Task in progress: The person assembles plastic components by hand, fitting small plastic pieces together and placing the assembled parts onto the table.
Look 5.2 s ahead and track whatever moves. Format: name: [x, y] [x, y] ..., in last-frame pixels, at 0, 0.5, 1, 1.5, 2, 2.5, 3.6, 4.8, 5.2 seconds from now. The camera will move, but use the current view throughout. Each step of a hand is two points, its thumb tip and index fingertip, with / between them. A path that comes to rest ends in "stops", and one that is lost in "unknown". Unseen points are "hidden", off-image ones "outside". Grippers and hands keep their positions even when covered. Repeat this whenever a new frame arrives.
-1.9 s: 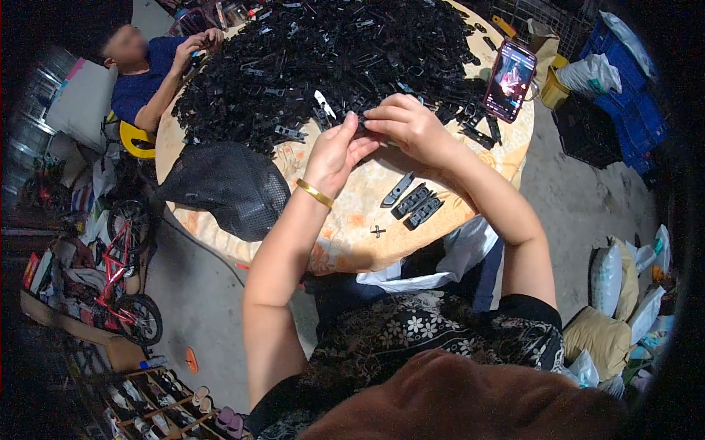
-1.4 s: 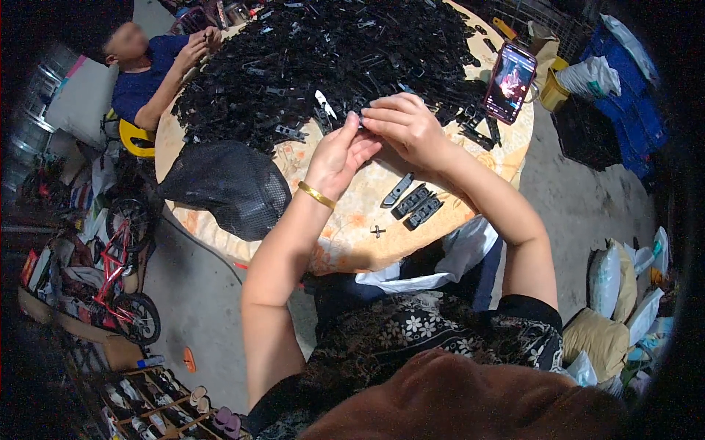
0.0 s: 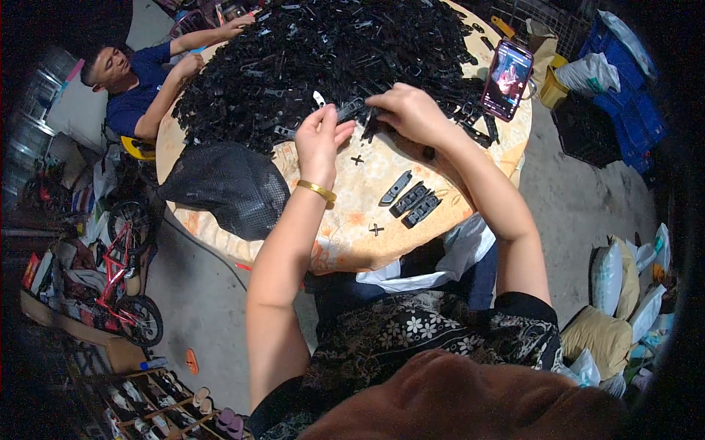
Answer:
black plastic buckle assembly: [350, 111] [365, 117] [363, 119] [366, 126] [396, 168] [408, 171] stops
black plastic buckle assembly: hidden hidden hidden hidden hidden hidden [363, 120] [384, 138] [371, 127]
left hand: [330, 107]/[335, 107] [353, 118]/[356, 107] [372, 127]/[365, 111] [366, 122]/[362, 105] [374, 130]/[366, 116] [377, 145]/[377, 122] [368, 124]/[366, 112] [366, 131]/[369, 124] [362, 126]/[369, 117]
right hand: [382, 119]/[372, 102] [378, 117]/[377, 108] [378, 124]/[380, 117] [383, 130]/[377, 119] [403, 161]/[395, 155] [294, 112]/[274, 93] [390, 110]/[382, 104] [398, 121]/[395, 112] [388, 129]/[382, 122]

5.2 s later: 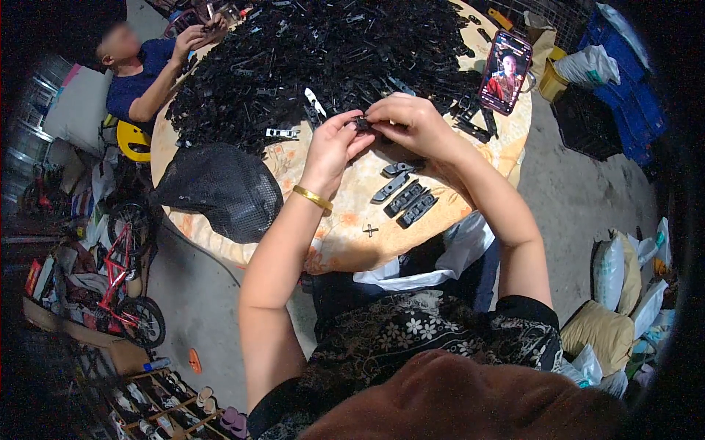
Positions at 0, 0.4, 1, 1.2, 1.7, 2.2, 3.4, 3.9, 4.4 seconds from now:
black plastic buckle assembly: [362, 124] [362, 121] [356, 115] [345, 119] [357, 122] [372, 119] [377, 181] stops
left hand: [354, 123]/[362, 113] [347, 121]/[353, 111] [342, 112]/[344, 104] [331, 117]/[334, 112] [340, 118]/[346, 111] [355, 120]/[352, 112] [370, 133]/[364, 116] [367, 127]/[366, 121] [361, 121]/[362, 118]
right hand: [381, 126]/[375, 118] [386, 125]/[380, 115] [380, 99]/[376, 88] [367, 116]/[369, 97] [375, 104]/[367, 84] [384, 125]/[371, 109] [373, 129]/[370, 116] [375, 57]/[360, 45] [373, 73]/[369, 64]

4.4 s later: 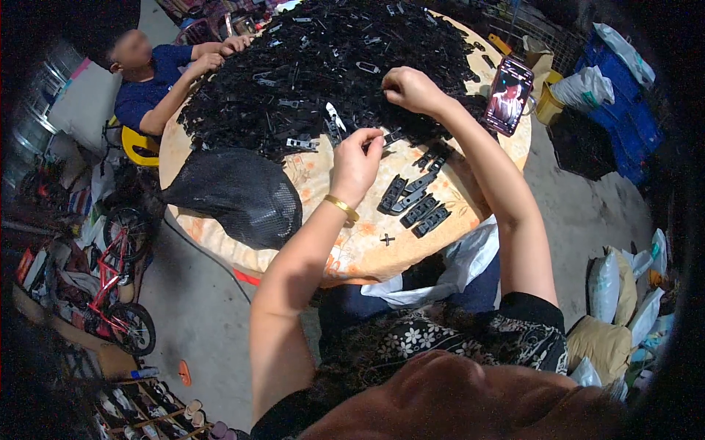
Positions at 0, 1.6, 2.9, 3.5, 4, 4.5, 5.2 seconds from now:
black plastic buckle assembly: [372, 144] [372, 126] hidden [363, 131] [385, 130] [389, 135] [387, 181]
left hand: [379, 138]/[379, 135] [373, 132]/[364, 118] [371, 131]/[379, 123] [373, 133]/[373, 129] [364, 132]/[370, 125] [378, 137]/[371, 122] [353, 133]/[333, 119]
right hand: [389, 94]/[385, 86] [378, 130]/[402, 116] [281, 121]/[271, 120] [369, 115]/[357, 106] [396, 135]/[388, 117] [390, 144]/[381, 125] [400, 178]/[390, 167]

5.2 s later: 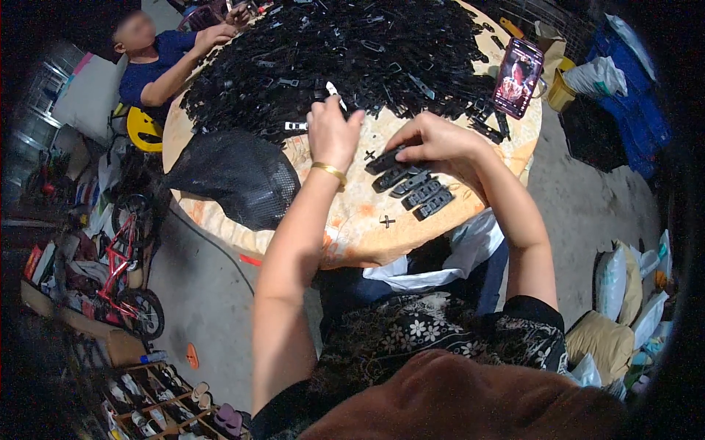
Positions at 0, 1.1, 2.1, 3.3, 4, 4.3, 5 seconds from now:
black plastic buckle assembly: hidden hidden [375, 112] [392, 130] [398, 146] [394, 141] [380, 112]
left hand: [354, 112]/[333, 98] [394, 133]/[391, 123] [380, 119]/[377, 112] [388, 128]/[389, 117] [401, 143]/[402, 134] [397, 138]/[397, 131] [367, 111]/[374, 101]
right hand: [402, 158]/[391, 147] [296, 97]/[299, 96] [325, 69]/[313, 54] [455, 61]/[444, 53] [407, 45]/[411, 42] [391, 59]/[402, 49] [403, 105]/[398, 83]

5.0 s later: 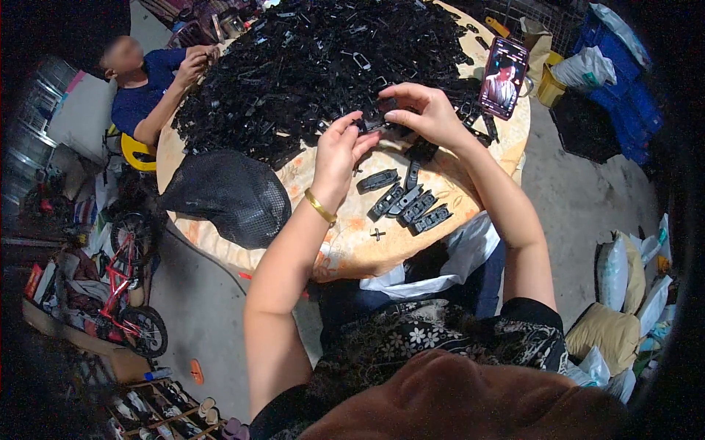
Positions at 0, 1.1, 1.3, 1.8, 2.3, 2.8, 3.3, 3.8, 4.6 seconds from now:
black plastic buckle assembly: [367, 124] [359, 129] [365, 129] [369, 126] [371, 184] [439, 221] hidden hidden hidden
left hand: [354, 125]/[360, 114] [343, 119]/[349, 115] [346, 123]/[347, 118] [367, 129]/[359, 107] [379, 204]/[379, 162] [433, 249]/[446, 199] [449, 264]/[471, 250] [404, 167]/[403, 153] [434, 181]/[434, 156]
right hand: [389, 117]/[382, 95] [387, 125]/[380, 106] [384, 133]/[375, 116] [384, 128]/[376, 117] [407, 243]/[398, 181] [451, 242]/[456, 216] [450, 255]/[451, 248] [424, 139]/[426, 126] [412, 114]/[406, 105]

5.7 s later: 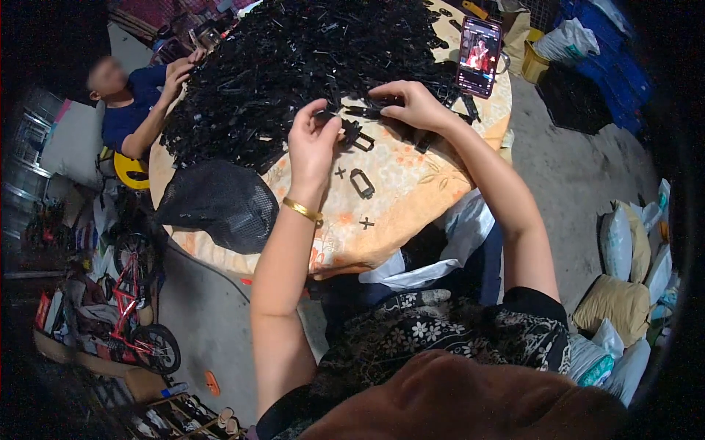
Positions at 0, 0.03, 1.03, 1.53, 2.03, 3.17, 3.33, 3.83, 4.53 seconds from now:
black plastic buckle body: [327, 119] [329, 119] [359, 122] [350, 124] [360, 133] [347, 117] [324, 108] [349, 117] [348, 119]
black plastic open frame: [361, 184] [361, 184] [361, 184] [361, 184] [361, 184] [361, 184] [360, 178] [362, 114] [356, 118]
left hand: [340, 118]/[329, 103] [339, 118]/[329, 103] [368, 133]/[371, 119] [359, 128]/[353, 117] [368, 139]/[363, 127] [335, 112]/[338, 100] [310, 110]/[310, 102] [342, 120]/[341, 105] [348, 120]/[339, 108]
right hand: [383, 111]/[371, 90] [382, 112]/[372, 93] [399, 111]/[397, 98] [408, 117]/[402, 107] [401, 126]/[399, 111] [366, 145]/[365, 124] [358, 187]/[364, 159] [368, 112]/[374, 120] [363, 118]/[367, 122]

